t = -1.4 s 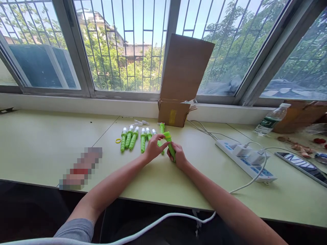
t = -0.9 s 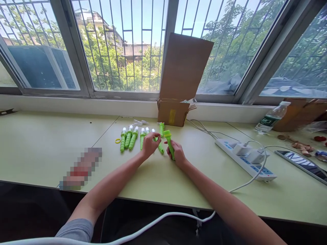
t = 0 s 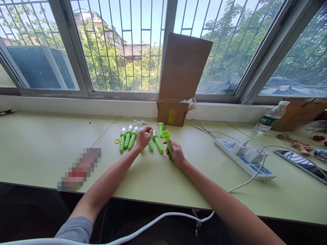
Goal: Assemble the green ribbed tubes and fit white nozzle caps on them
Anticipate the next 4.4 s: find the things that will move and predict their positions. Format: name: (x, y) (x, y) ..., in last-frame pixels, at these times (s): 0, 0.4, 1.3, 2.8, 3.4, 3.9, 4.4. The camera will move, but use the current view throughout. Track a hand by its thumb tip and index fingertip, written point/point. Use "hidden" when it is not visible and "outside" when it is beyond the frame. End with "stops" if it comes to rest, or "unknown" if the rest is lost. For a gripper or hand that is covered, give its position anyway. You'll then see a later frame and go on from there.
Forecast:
white nozzle tip: (137, 122) (137, 122) hidden hidden (156, 131) stops
left hand: (153, 130)/(153, 130) (150, 128)/(150, 128) (147, 125)/(147, 122) (149, 116)/(149, 114) (156, 128)/(153, 124) (159, 132)/(157, 129) (159, 132)/(156, 128)
right hand: (170, 140)/(164, 144) (170, 141)/(164, 144) (170, 142)/(164, 145) (170, 141)/(163, 144) (168, 143)/(167, 140) (167, 144)/(166, 140) (165, 146)/(167, 140)

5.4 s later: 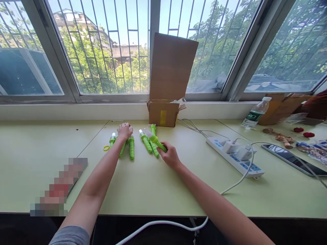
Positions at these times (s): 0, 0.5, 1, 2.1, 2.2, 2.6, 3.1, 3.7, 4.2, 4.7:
green ribbed tube: (159, 144) (159, 145) (160, 146) (166, 142) (165, 143) (163, 145) (162, 145) (158, 148) stops
white nozzle tip: (148, 133) (149, 135) (149, 135) (158, 131) (156, 131) (153, 134) (150, 135) (146, 139) (140, 142) (139, 142)
clear plastic cap: hidden hidden hidden (140, 115) (139, 118) (144, 125) (137, 126) (143, 137) (136, 140) (136, 141)
left hand: (132, 129)/(130, 127) (132, 128)/(128, 122) (132, 129)/(130, 125) (137, 114)/(142, 113) (139, 117)/(144, 117) (138, 122)/(146, 122) (129, 122)/(139, 123) (141, 132)/(144, 136) (143, 138)/(141, 142) (141, 138)/(140, 140)
right hand: (158, 149)/(157, 146) (159, 150)/(158, 147) (159, 150)/(158, 148) (164, 146)/(165, 144) (164, 145)/(165, 144) (162, 147)/(162, 145) (161, 149)/(160, 146) (158, 152)/(158, 148) stops

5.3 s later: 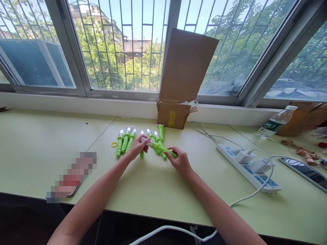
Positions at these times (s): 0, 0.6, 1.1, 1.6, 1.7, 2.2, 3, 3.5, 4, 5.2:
green ribbed tube: (165, 150) (161, 152) (160, 150) (161, 156) (163, 157) (162, 152) (163, 158) (164, 158) stops
clear plastic cap: (146, 141) (145, 142) (145, 144) (146, 146) (146, 146) (149, 152) (151, 156) (152, 159) hidden hidden
left hand: (150, 139)/(149, 141) (151, 141)/(149, 142) (149, 140)/(145, 147) (147, 141)/(142, 146) (148, 141)/(142, 147) (158, 161)/(151, 156) (148, 151)/(151, 153) (156, 170)/(151, 168) (150, 154)/(153, 155) (154, 163)/(153, 161)
right hand: (166, 153)/(167, 152) (166, 152)/(168, 161) (167, 156)/(164, 152) (163, 156)/(164, 163) (165, 155)/(164, 163) (171, 153)/(165, 150) (168, 161)/(167, 162) (169, 152)/(172, 156) (171, 161)/(171, 164) (172, 160)/(171, 162)

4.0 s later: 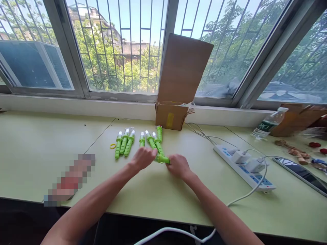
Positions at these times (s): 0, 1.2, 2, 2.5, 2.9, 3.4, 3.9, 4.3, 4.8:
green ribbed tube: (164, 159) (164, 161) (164, 161) (164, 161) (165, 161) (165, 162) (167, 157) (167, 149) (176, 148)
white nozzle tip: hidden hidden hidden hidden hidden hidden hidden (154, 137) (169, 138)
clear plastic cap: hidden hidden hidden hidden hidden hidden hidden (153, 136) (169, 138)
left hand: (149, 155)/(152, 156) (152, 164)/(152, 162) (159, 175)/(155, 172) (154, 166)/(154, 163) (153, 162)/(154, 160) (153, 161)/(155, 160) (153, 153)/(155, 154) (146, 141)/(148, 132) (150, 144)/(151, 134)
right hand: (170, 163)/(170, 166) (171, 161)/(170, 163) (168, 154)/(171, 158) (172, 160)/(171, 163) (171, 162)/(171, 164) (171, 164)/(171, 167) (170, 158)/(172, 161) (168, 154)/(167, 146) (177, 154)/(177, 147)

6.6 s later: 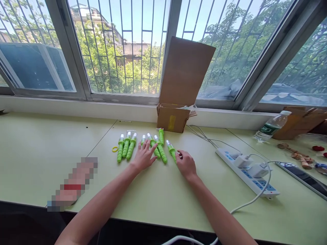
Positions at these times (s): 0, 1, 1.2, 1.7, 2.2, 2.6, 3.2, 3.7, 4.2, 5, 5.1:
green ribbed tube: (174, 154) (172, 159) (172, 165) stops
green ribbed tube: (161, 136) (161, 136) (161, 136) (161, 136) (160, 134) (159, 130) (182, 142) (180, 144) (179, 142) (163, 150) (163, 150)
yellow plastic ring: (115, 149) (115, 149) (115, 149) (115, 149) (115, 149) (115, 149) (115, 149) hidden hidden (155, 145) (155, 145)
left hand: (156, 157)/(157, 144) (158, 159)/(158, 147) (157, 160)/(158, 147) (158, 160)/(158, 149) (157, 159)/(158, 149) (157, 159)/(159, 149) (156, 158)/(157, 147) (114, 148)/(115, 145) (116, 142)/(116, 140) (154, 149)/(154, 148) (154, 149)/(154, 148)
right hand: (177, 153)/(176, 152) (177, 152)/(176, 150) (182, 147)/(181, 143) (161, 138)/(161, 136) (158, 137)/(158, 139) (162, 134)/(159, 131) (181, 144)/(182, 141) (179, 148)/(179, 145) (178, 149)/(180, 142) (172, 156)/(165, 148) (171, 156)/(165, 148)

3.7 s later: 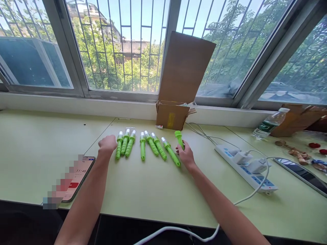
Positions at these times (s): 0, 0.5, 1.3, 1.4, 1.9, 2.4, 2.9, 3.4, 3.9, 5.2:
green ribbed tube: (180, 140) (180, 139) (163, 146) (163, 146) (163, 147) (163, 147) (163, 146) (163, 146) (162, 146) (164, 151)
yellow plastic ring: hidden hidden (155, 142) (155, 142) (154, 142) (152, 140) (154, 141) (155, 142) (155, 143) (159, 149)
left hand: (114, 145)/(115, 142) (115, 139)/(115, 137) (154, 146)/(154, 145) (154, 145)/(154, 145) (156, 146)/(155, 143) (153, 142)/(152, 140) (155, 144)/(154, 142) (155, 145)/(155, 144) (158, 148)/(156, 143) (163, 154)/(159, 149)
right hand: (179, 145)/(179, 142) (178, 145)/(180, 139) (172, 153)/(165, 145) (171, 153)/(165, 145) (171, 153)/(164, 145) (171, 153)/(165, 145) (171, 153)/(164, 146) (171, 153)/(164, 147) (171, 152)/(164, 145) (169, 155)/(161, 146)

